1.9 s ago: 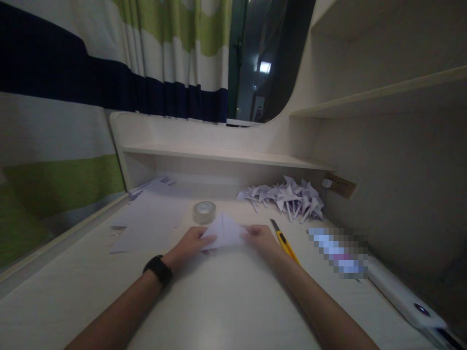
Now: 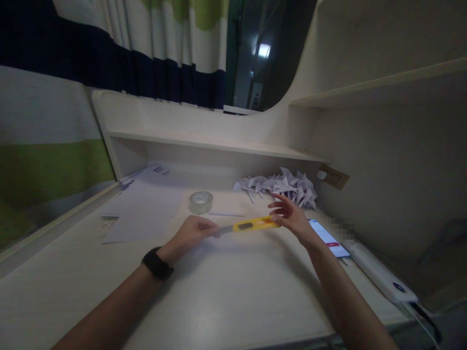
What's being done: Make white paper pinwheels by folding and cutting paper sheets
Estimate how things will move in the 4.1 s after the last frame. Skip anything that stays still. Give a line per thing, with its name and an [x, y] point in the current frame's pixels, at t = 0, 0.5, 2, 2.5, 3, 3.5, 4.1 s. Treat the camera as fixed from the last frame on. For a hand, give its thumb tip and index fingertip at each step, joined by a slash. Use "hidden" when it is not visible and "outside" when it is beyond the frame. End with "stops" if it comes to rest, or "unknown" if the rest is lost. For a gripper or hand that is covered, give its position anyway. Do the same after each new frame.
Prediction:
folded white paper triangle: [223, 239] [233, 243] [208, 236] stops
yellow utility knife: [252, 225] [273, 225] [291, 237] [291, 237] [291, 236] [291, 237] [292, 242]
left hand: [222, 229]/[219, 237] [235, 236]/[237, 237] [237, 259]/[245, 254] stops
right hand: [270, 219]/[270, 199] [248, 233]/[246, 226] [259, 243]/[260, 242] [260, 243]/[260, 243] [260, 243]/[261, 243] [260, 243]/[260, 243] [260, 246]/[258, 247]

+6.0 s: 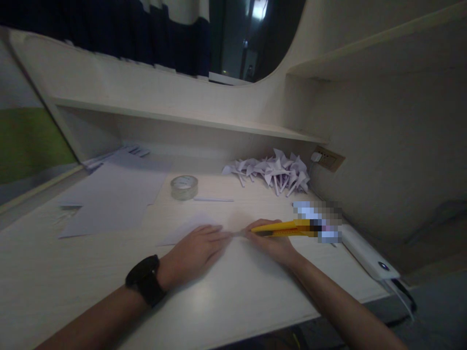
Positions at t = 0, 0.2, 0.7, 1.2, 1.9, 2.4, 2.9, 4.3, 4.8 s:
folded white paper triangle: [191, 226] [192, 225] [191, 226] [190, 227] [190, 227] [204, 217] hidden [212, 221] [212, 219]
yellow utility knife: [283, 228] [283, 230] [283, 231] [282, 231] [283, 230] [288, 219] [287, 218] [278, 230] [278, 231]
left hand: [225, 252]/[236, 242] [223, 251]/[234, 242] [224, 250]/[234, 242] [224, 252]/[235, 241] [223, 252]/[233, 241] [220, 239]/[222, 243] unknown
right hand: [248, 233]/[246, 234] [248, 233]/[245, 233] [247, 233]/[245, 234] [247, 233]/[245, 234] [247, 234]/[245, 235] [256, 222]/[257, 218] [257, 217]/[258, 215] [242, 239]/[241, 238] [241, 240]/[241, 239]

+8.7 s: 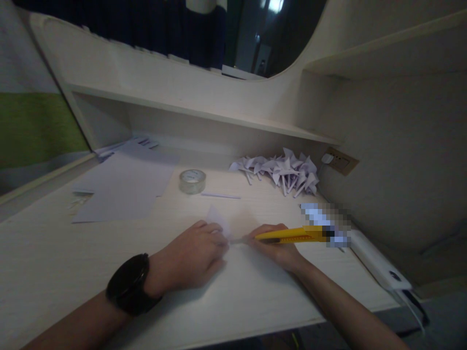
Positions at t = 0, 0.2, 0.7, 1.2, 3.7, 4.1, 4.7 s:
left hand: [227, 261]/[229, 256] [229, 261]/[231, 256] [225, 270]/[230, 259] [228, 266]/[231, 258] [224, 247]/[231, 239] [226, 251]/[231, 250] [228, 253]/[231, 250]

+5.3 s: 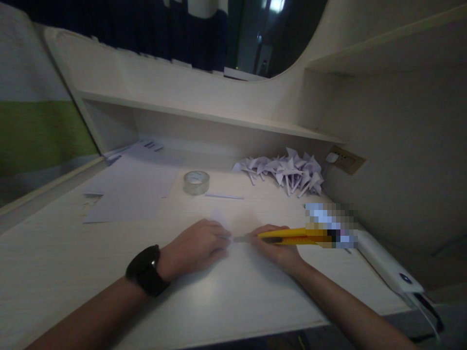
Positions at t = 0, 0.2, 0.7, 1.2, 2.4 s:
yellow utility knife: [293, 236] [292, 236] [293, 246] stops

